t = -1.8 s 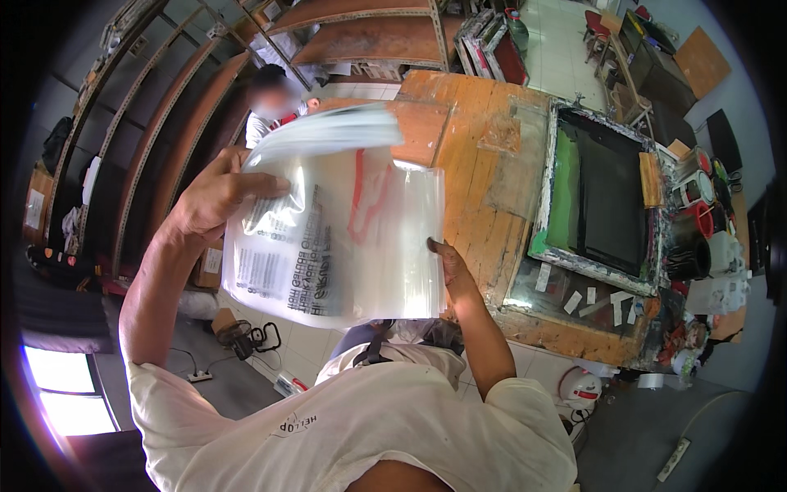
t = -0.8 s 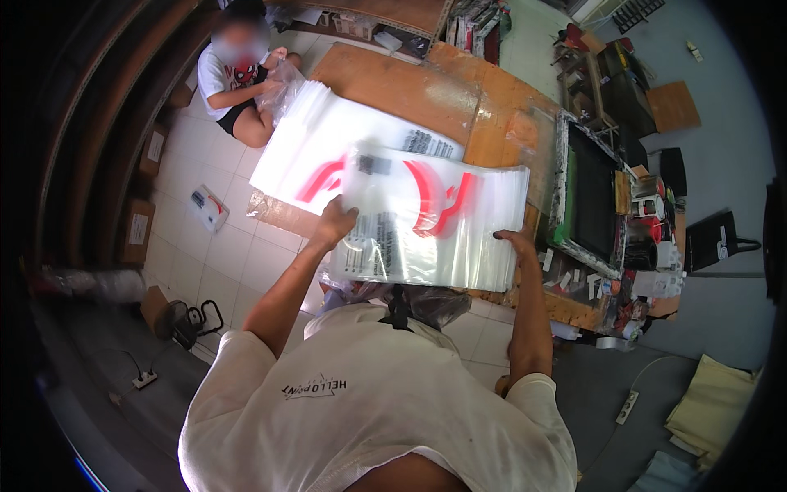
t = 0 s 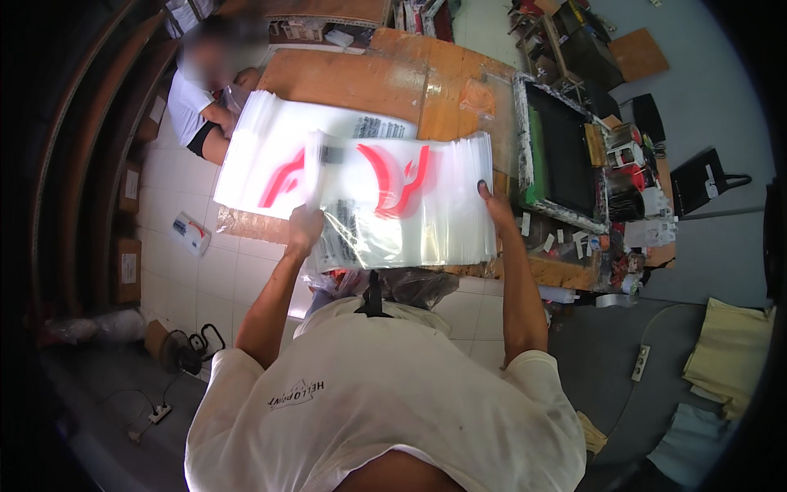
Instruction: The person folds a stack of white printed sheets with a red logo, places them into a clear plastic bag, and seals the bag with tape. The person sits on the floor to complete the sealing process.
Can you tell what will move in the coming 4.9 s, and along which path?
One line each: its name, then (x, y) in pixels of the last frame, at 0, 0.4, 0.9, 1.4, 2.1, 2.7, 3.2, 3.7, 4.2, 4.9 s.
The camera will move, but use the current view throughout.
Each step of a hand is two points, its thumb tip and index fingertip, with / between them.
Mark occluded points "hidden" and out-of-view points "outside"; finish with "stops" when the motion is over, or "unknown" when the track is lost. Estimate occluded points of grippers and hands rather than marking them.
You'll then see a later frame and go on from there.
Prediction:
stack of plastic bags with red logo: (400, 203) (401, 205) (396, 206) (373, 209) (389, 206) stops
single clear bag with red logo: hidden (493, 189) (522, 118) (379, 203) hidden hidden hidden hidden hidden hidden
left hand: (317, 212)/(317, 210) (322, 212)/(323, 210) (327, 213)/(328, 212) (293, 188)/(328, 193) (322, 211)/(323, 207) stops
right hand: (477, 186)/(483, 187) (540, 191)/(546, 195) (632, 106)/(618, 71) (467, 198)/(465, 188) (436, 217)/(451, 203) (426, 224)/(435, 210) (434, 227)/(442, 212) (432, 223)/(452, 201) (451, 216)/(459, 206) (412, 212)/(427, 199)

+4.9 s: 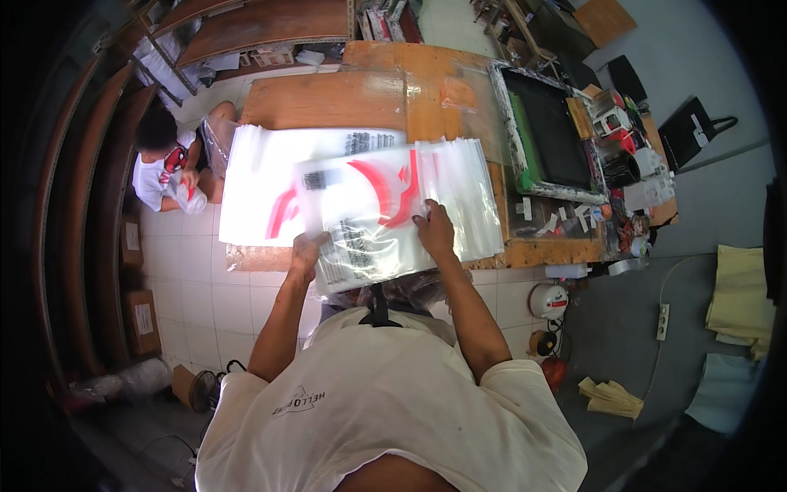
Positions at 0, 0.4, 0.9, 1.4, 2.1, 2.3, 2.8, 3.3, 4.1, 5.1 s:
single clear bag with red logo: hidden hidden hidden hidden (497, 181) (545, 172) (480, 102) (396, 215) hidden hidden
left hand: (326, 235)/(327, 232) (328, 235)/(329, 232) (329, 234)/(328, 230) (333, 230)/(330, 227) (329, 231)/(327, 228) (331, 231)/(329, 228) (312, 213)/(332, 218) (297, 209)/(326, 211) (335, 215)/(327, 223) (336, 223)/(331, 220)
right hand: (417, 218)/(428, 203) (458, 214)/(464, 198) (459, 212)/(497, 184) (459, 207)/(488, 192) (521, 187)/(524, 188) (614, 157)/(617, 153) (601, 95)/(597, 100) (475, 183)/(474, 184) (469, 208)/(482, 193) (463, 208)/(479, 190)

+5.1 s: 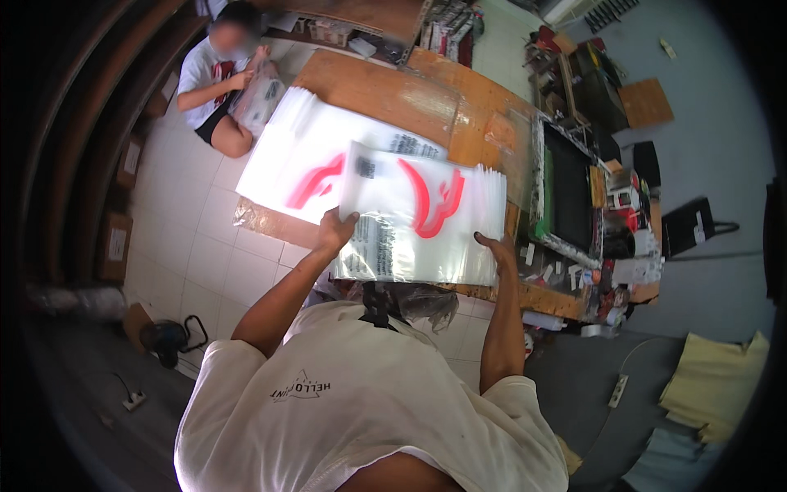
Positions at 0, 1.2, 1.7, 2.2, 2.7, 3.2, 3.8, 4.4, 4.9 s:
stack of plastic bags with red logo: (418, 219) (507, 210) (505, 216) (502, 220) (505, 196) (449, 167) (413, 191) (452, 207) (463, 193)
left hand: (357, 213)/(350, 209) (483, 253)/(469, 213) (482, 259)/(471, 210) (470, 243)/(460, 209) (466, 198)/(463, 192) (518, 141)/(493, 126) (432, 150)/(402, 142) (360, 236)/(347, 223) (365, 219)/(368, 189)
right hand: (476, 237)/(493, 225) (484, 250)/(506, 233) (517, 221)/(548, 176) (541, 269)/(582, 257) (483, 237)/(496, 228) (453, 213)/(440, 201) (434, 227)/(428, 200) (492, 265)/(510, 242) (508, 232)/(517, 225)

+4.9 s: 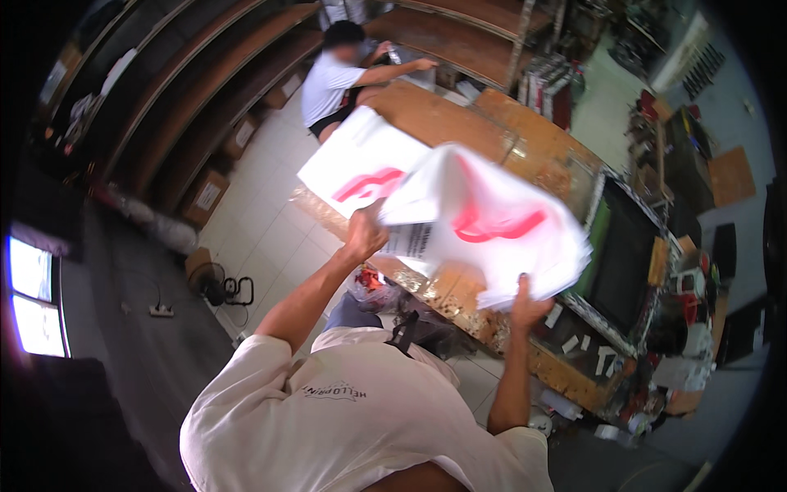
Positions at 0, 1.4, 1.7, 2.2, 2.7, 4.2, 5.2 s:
stack of plastic bags with red logo: (480, 221) (419, 208) (411, 201) (398, 199) (394, 191) (390, 187) (403, 132)
left hand: (380, 222)/(389, 197) (361, 170)/(365, 152) (358, 165)/(357, 149) (357, 165)/(338, 143) (357, 161)/(355, 150) (348, 152)/(354, 152) (377, 187)/(359, 137)
right hand: (526, 277)/(540, 273) (470, 237)/(472, 242) (465, 234)/(470, 238) (449, 229)/(479, 239) (442, 228)/(470, 236) (434, 210)/(467, 217) (396, 180)/(418, 177)

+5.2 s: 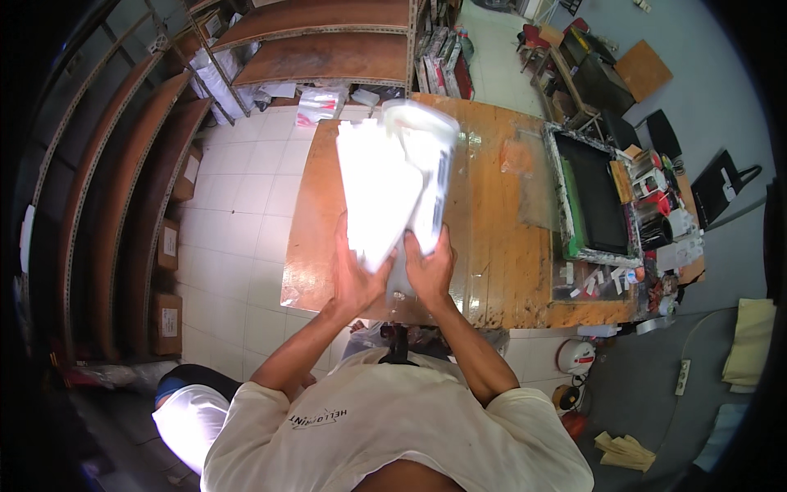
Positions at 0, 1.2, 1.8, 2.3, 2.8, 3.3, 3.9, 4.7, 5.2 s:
stack of plastic bags with red logo: (393, 184) (404, 218) (372, 215) (377, 218) (371, 219) (352, 230) (346, 220) (418, 328) (411, 337)
left hand: (397, 255)/(352, 210) (407, 265)/(352, 241) (404, 272)/(361, 251) (421, 262)/(389, 248) (406, 263)/(390, 250) (399, 257)/(390, 250) (335, 222)/(327, 210) (413, 329)/(403, 292) (406, 337)/(398, 318)
right hand: (407, 237)/(423, 223) (481, 215)/(504, 150) (395, 253)/(418, 235) (397, 245)/(411, 229) (393, 255)/(391, 212) (395, 263)/(394, 204) (362, 234)/(367, 221) (520, 282)/(508, 277) (523, 171)/(521, 166)

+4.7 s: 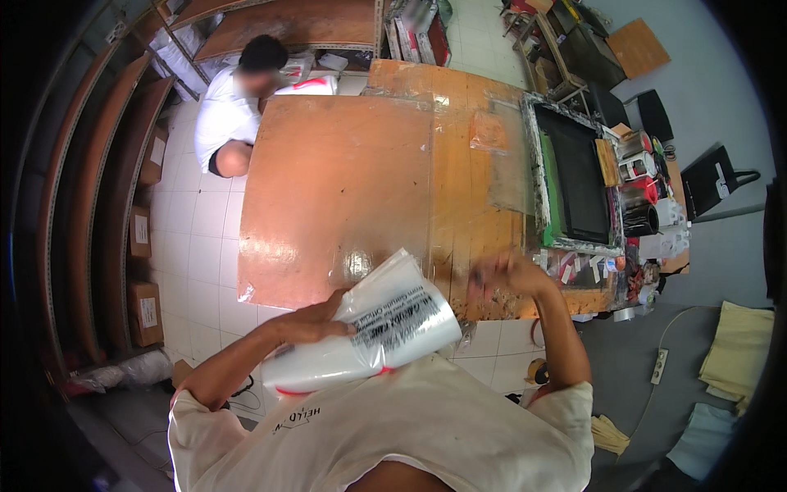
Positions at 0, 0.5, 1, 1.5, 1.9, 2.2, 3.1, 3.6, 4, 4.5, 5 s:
stack of plastic bags with red logo: (366, 332) (361, 339) (359, 328) (348, 346) (343, 356) (352, 346) (353, 350) (352, 349) (352, 351) (359, 351) (370, 352)
small bag of orange rubber bands: (488, 130) (487, 131) (472, 182) (465, 178) (467, 178) (469, 179) (467, 182) (455, 184) (456, 188) (446, 194) (442, 198)
left hand: (358, 337)/(352, 290) (353, 344)/(351, 315) (330, 324)/(343, 315) (312, 343)/(330, 326) (316, 350)/(331, 344) (328, 340)/(331, 328) (320, 354)/(332, 348) (330, 355)/(339, 347) (319, 353)/(333, 346) (329, 355)/(334, 353) (337, 350)/(342, 352)
right hand: (480, 283)/(466, 276) (495, 147)/(493, 140) (471, 190)/(468, 183) (463, 196)/(461, 184) (460, 193)/(464, 179) (462, 192)/(465, 185) (467, 196)/(465, 195) (453, 200)/(456, 201) (454, 201)/(454, 202) (442, 217)/(449, 214) (448, 215)/(446, 212)

